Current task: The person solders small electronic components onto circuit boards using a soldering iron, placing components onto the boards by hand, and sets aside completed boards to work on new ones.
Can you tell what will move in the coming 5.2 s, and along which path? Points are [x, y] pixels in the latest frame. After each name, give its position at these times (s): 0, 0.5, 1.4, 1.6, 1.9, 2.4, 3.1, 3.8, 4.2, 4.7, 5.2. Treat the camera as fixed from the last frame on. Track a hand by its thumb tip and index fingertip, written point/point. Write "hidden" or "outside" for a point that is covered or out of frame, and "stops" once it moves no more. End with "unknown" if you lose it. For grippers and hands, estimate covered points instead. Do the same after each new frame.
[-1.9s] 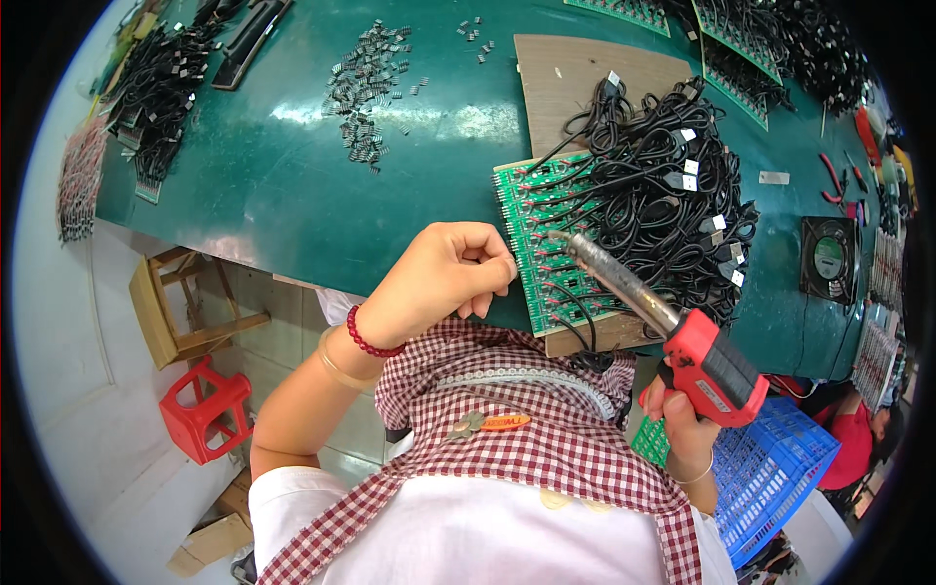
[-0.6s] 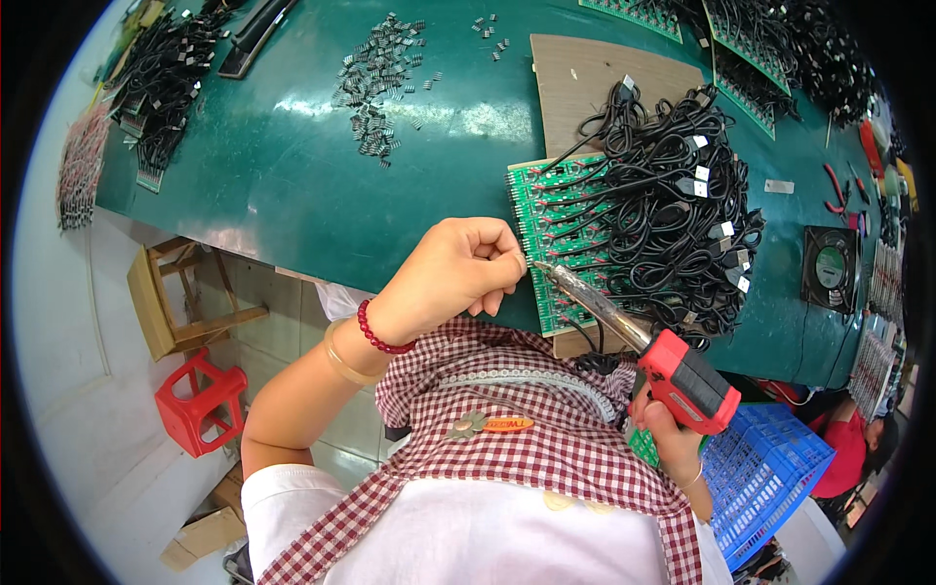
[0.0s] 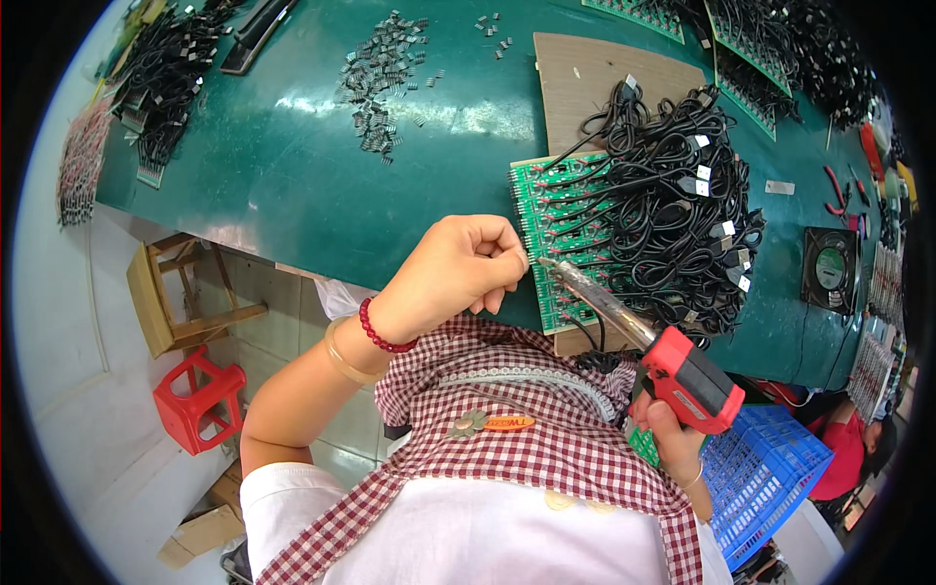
red soldering gun: [670, 355] [712, 354] [666, 329] [672, 326] [688, 349] [669, 365] [666, 361] [669, 367] [669, 371] [871, 444] [861, 441]
small electronic component: hidden hidden [604, 389] [580, 371] [529, 277] [530, 273] [531, 272] [532, 277] [532, 278] [527, 276] hidden
left hand: [521, 261]/[518, 273] [390, 158]/[372, 156] [589, 392]/[589, 388] [571, 367]/[570, 366] [527, 275]/[518, 286] [525, 279]/[516, 286] [523, 280]/[518, 285] [526, 279]/[518, 286] [526, 277]/[520, 285] [520, 274]/[513, 282] [426, 115]/[411, 108]
right hand: [641, 407]/[649, 373] [691, 398]/[684, 358] [607, 398]/[615, 377] [615, 400]/[622, 379] [657, 407]/[668, 356] [638, 414]/[644, 404] [638, 412]/[641, 405] [637, 419]/[640, 406] [635, 425]/[641, 409] unknown

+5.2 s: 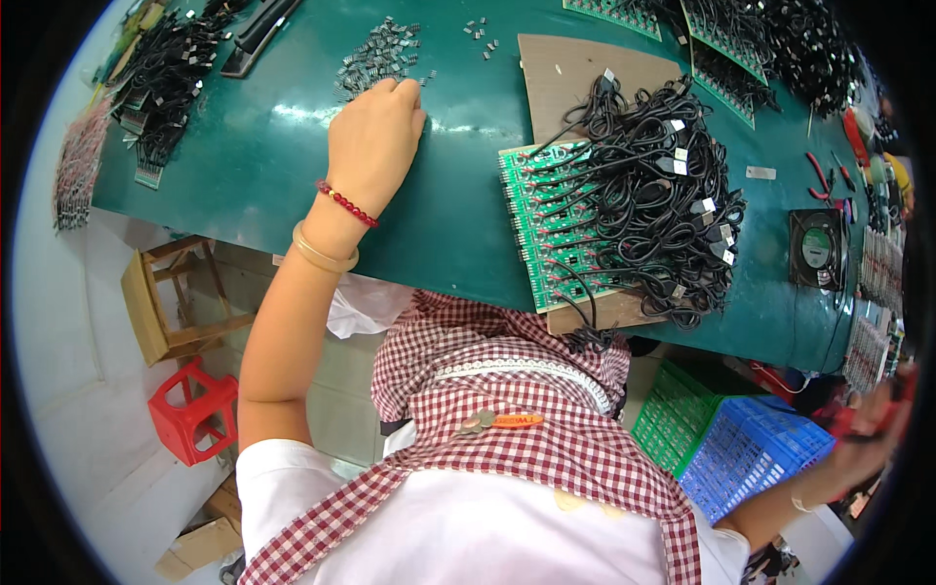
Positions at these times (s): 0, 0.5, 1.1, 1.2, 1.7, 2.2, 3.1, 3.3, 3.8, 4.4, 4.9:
red soldering gun: [863, 409] [675, 338] [703, 317] [685, 310] [616, 310] [677, 349] [663, 356] [660, 363] [663, 359] [670, 354] [678, 347]
small electronic component: hidden [460, 198] [612, 378] [615, 379] [580, 378] [524, 275] [526, 271] [527, 272] [527, 272] [528, 272] hidden
left hand: [421, 112]/[407, 106] [457, 193]/[452, 205] [598, 376]/[600, 371] [605, 375]/[604, 371] [567, 379]/[569, 372] [521, 272]/[515, 281] stops

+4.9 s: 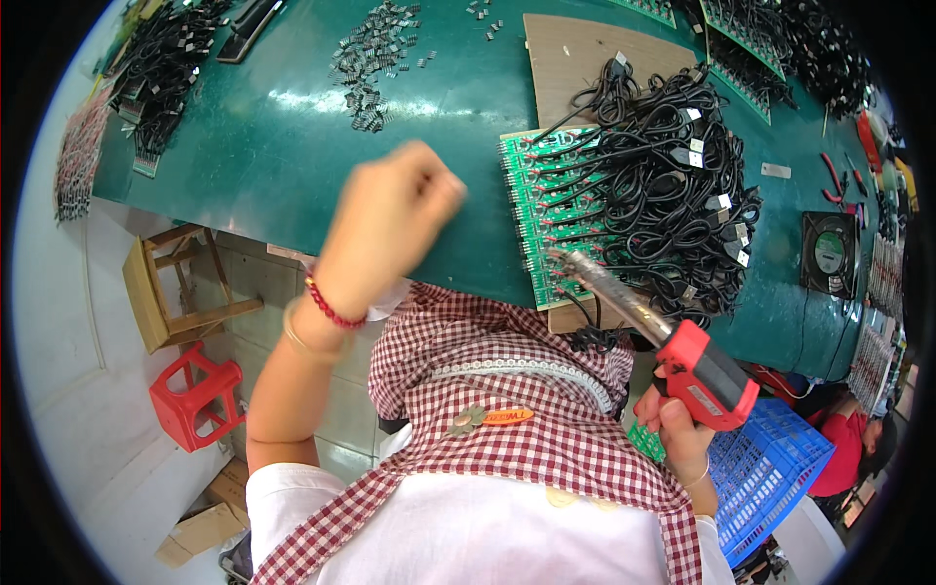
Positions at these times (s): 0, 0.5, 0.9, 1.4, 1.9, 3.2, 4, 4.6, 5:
red soldering gun: [684, 351] [735, 318] [706, 311] [639, 310] [678, 368] [672, 367] [682, 366] [723, 355] [738, 322]
small electronic component: hidden [439, 150] [612, 375] [581, 382] [527, 283] [530, 281] [530, 282] hidden hidden
left hand: [454, 191]/[439, 197] [432, 155]/[422, 163] [597, 373]/[597, 365] [562, 380]/[565, 375] [523, 279]/[518, 290] [524, 280]/[518, 289] [524, 281]/[518, 289] [388, 113]/[376, 107] [566, 344]/[561, 334]
right hand: [659, 406]/[657, 364] [717, 392]/[692, 340] [610, 381]/[625, 368] [584, 391]/[599, 355] [657, 426]/[654, 377] [656, 421]/[656, 372] [664, 422]/[664, 380] [701, 412]/[690, 369] [651, 402]/[686, 341]

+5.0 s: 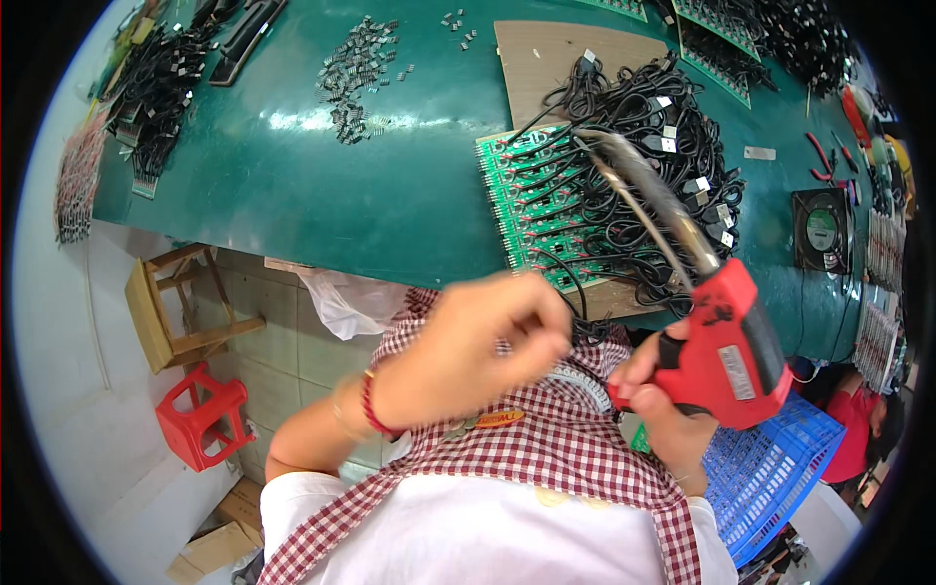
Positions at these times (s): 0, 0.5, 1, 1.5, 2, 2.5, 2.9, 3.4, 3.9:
red soldering gun: [724, 301] [651, 303] [694, 341] [671, 345] [673, 343] [676, 349] [675, 345] [677, 352] [693, 347]
small electronic component: [567, 342] [581, 384] [517, 300] stops
left hand: [550, 336]/[544, 326] [567, 393]/[566, 385] [512, 299]/[505, 309] stops
right hand: [641, 388]/[673, 326] [589, 394]/[591, 374] [676, 403]/[673, 352] [664, 400]/[660, 366] [665, 401]/[665, 362] [666, 406]/[666, 374] [665, 404]/[664, 363] [667, 411]/[669, 372] [683, 404]/[680, 361]

